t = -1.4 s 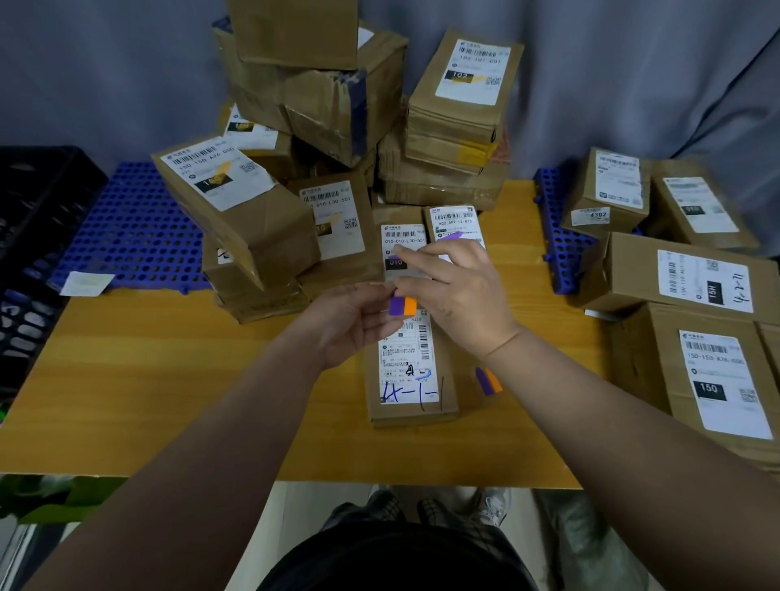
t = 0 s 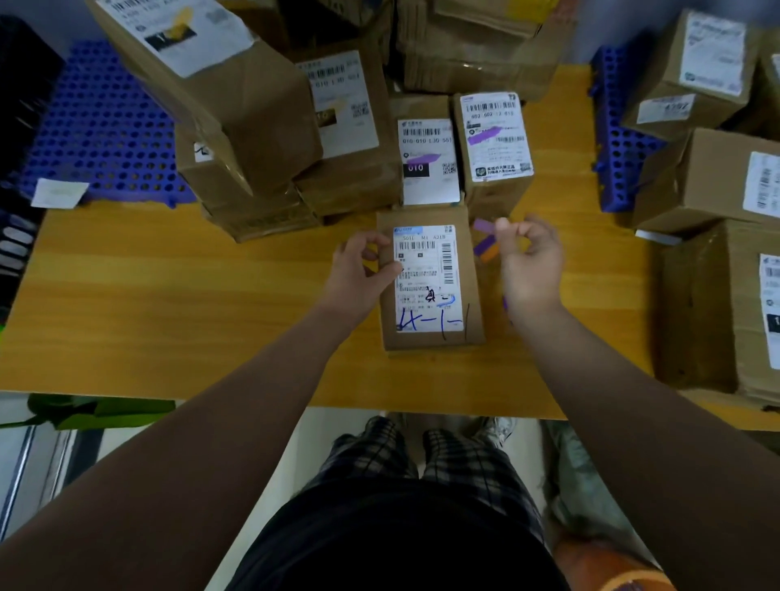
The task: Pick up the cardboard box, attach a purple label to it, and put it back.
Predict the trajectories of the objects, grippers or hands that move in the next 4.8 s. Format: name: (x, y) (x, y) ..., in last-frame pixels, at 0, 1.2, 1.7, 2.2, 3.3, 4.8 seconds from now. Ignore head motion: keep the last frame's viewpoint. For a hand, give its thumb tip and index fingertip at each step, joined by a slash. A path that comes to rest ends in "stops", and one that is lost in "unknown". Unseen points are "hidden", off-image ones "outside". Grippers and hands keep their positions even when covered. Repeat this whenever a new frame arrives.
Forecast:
cardboard box marked 4-1-1: (429, 278) (434, 286) (623, 14) outside outside outside
taped cardboard box marked 150: (725, 311) (725, 311) (725, 311) (725, 311) (727, 311) (440, 302)
purple arrow label: (484, 227) (427, 285) (549, 77) outside hidden outside
left hand: (399, 260)/(388, 241) (412, 282)/(391, 272) (506, 98)/(481, 31) outside (771, 299)/(686, 267) (430, 346)/(400, 329)
right hand: (494, 223)/(494, 240) (445, 263)/(464, 255) (646, 86)/(683, 51) outside outside (546, 293)/(529, 275)

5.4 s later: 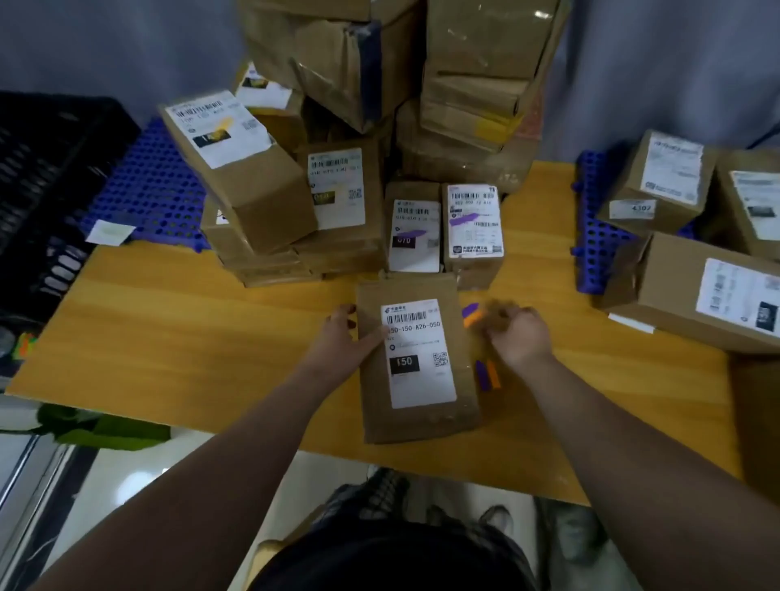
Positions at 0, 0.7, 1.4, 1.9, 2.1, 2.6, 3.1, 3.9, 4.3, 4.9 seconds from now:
purple and orange sticky label pad: (472, 314) (479, 323) (401, 251) (378, 261) (390, 253) (399, 246) (360, 245) (488, 327) stops
orange arrow label: hidden hidden hidden hidden hidden hidden hidden hidden (409, 340) (398, 355)
left hand: (390, 326)/(355, 305) (377, 308)/(350, 277) (399, 256)/(398, 262) (372, 233)/(385, 245) (374, 230)/(384, 238) (387, 221)/(388, 234) (351, 231)/(359, 233) (396, 337)/(388, 298) (376, 339)/(356, 297) (389, 353)/(355, 302)
right hand: (488, 324)/(501, 314) (496, 328)/(503, 312) (412, 239)/(409, 228) (389, 253)/(379, 223) (395, 247)/(385, 221) (398, 236)/(399, 226) (400, 220)/(397, 228) (489, 311)/(486, 319) (414, 334)/(416, 338) (403, 346)/(427, 338)

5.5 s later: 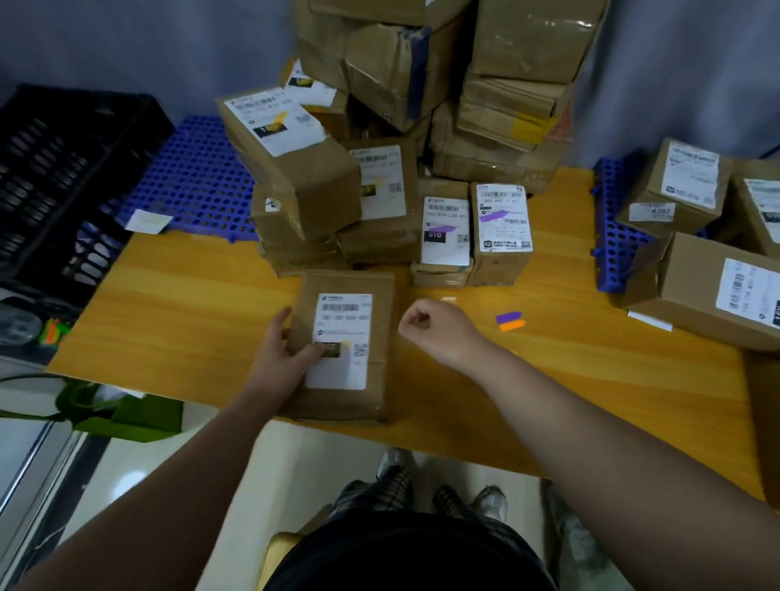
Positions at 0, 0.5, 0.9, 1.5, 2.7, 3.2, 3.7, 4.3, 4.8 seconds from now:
taped cardboard box marked 150: (342, 345) (311, 334) (298, 327) stops
cardboard box marked 150: (765, 420) (765, 420) (765, 420) outside (564, 360) (444, 344) (460, 332) stops
purple and orange sticky label pad: (511, 320) (511, 320) (511, 320) (511, 320) hidden hidden (511, 321) (514, 330) (520, 336)
orange arrow label: (331, 350) (317, 341) (306, 334) stops
left hand: (325, 340)/(288, 303) (363, 320)/(354, 295) (568, 317)/(556, 295) outside/(771, 388) (573, 338)/(537, 327) (429, 312)/(386, 284) (425, 312)/(407, 280) (434, 310)/(417, 281) (442, 313)/(426, 280)
right hand: (399, 322)/(399, 326) (417, 304)/(412, 308) (639, 327)/(628, 326) outside (649, 316)/(657, 333) (481, 287)/(480, 307) (520, 325)/(514, 306) (527, 332)/(533, 309) (542, 337)/(544, 311)

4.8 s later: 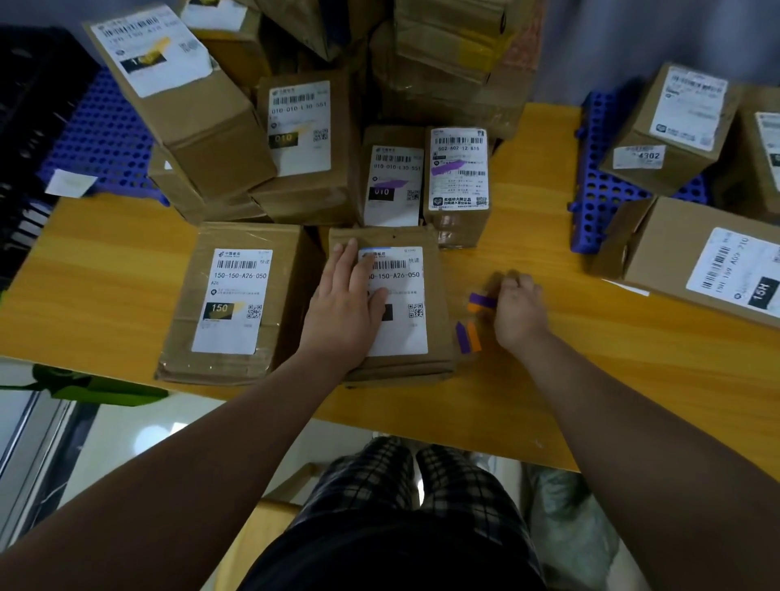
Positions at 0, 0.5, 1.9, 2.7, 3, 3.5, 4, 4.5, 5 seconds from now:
purple and orange sticky label pad: (481, 303) (494, 274) (375, 191) (385, 188) (378, 204) (418, 236) (488, 288) stops
purple arrow label: hidden hidden hidden hidden hidden hidden (489, 270) (378, 295) (381, 296)
left hand: (378, 283)/(364, 246) (381, 285)/(367, 248) (353, 197)/(375, 191) (351, 170)/(372, 189) (358, 191)/(367, 200) (393, 225)/(400, 218) (371, 273)/(374, 253) (358, 283)/(356, 259) (357, 283)/(358, 257)
right hand: (504, 305)/(509, 275) (492, 275)/(496, 281) (375, 194)/(369, 163) (368, 182)/(364, 171) (367, 194)/(374, 200) (420, 216)/(418, 214) (501, 266)/(511, 276) (387, 279)/(391, 284) (384, 282)/(399, 287)

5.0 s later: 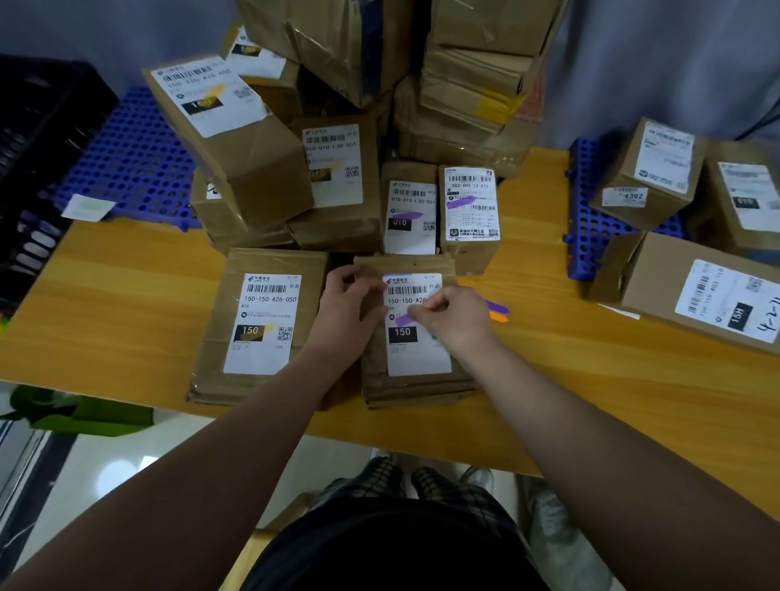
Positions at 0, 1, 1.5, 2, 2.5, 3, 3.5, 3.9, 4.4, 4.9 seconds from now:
cardboard box marked 150: (414, 330) (379, 332) (367, 329) stops
long cardboard box marked 15H 4-2-11: (695, 290) (695, 290) (727, 296) (696, 290) (584, 263) (566, 235) (576, 337) (568, 359) (573, 347) (566, 355)
purple and orange sticky label pad: (497, 312) (497, 312) (497, 312) (497, 312) (497, 312) (497, 312) (497, 312) (497, 312) (489, 325) (545, 294)
purple arrow label: (406, 319) (385, 319) (375, 319) stops
left hand: (384, 306)/(383, 282) (405, 282)/(405, 263) (606, 306)/(597, 295) (618, 334)/(596, 320) (608, 242)/(545, 217) (567, 210)/(525, 185) (515, 312)/(493, 299) (499, 344)/(480, 311) (481, 330)/(471, 303) (544, 303)/(535, 288)
right hand: (407, 306)/(422, 310) (458, 293)/(472, 301) (674, 315)/(708, 270) (689, 338)/(730, 237) (644, 289)/(668, 215) (635, 236)/(650, 195) (606, 326)/(620, 311) (598, 340)/(622, 314) (603, 332)/(606, 311) (599, 315)/(626, 286)

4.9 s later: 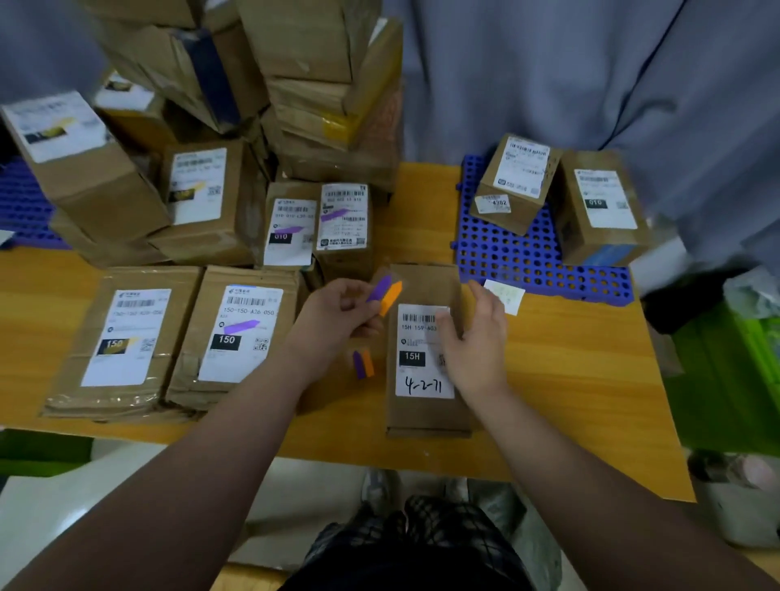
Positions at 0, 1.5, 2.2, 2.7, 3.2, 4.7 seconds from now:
long cardboard box marked 15H 4-2-11: (427, 350) (427, 350) (427, 350) (427, 350) (427, 347) (249, 288)
purple and orange sticky label pad: (385, 292) (386, 280) (359, 328) (366, 364) hidden (342, 363)
orange arrow label: hidden hidden (409, 305) (432, 322) (416, 353) hidden
left hand: (378, 300)/(374, 287) (389, 268)/(393, 273) (351, 311)/(358, 311) (370, 322)/(361, 327) (401, 340)/(387, 323) (233, 279)/(228, 248)
right hand: (438, 308)/(468, 282) (397, 281)/(394, 274) (419, 297)/(420, 304) (438, 318)/(442, 328) (423, 348)/(428, 356) (278, 272)/(273, 258)

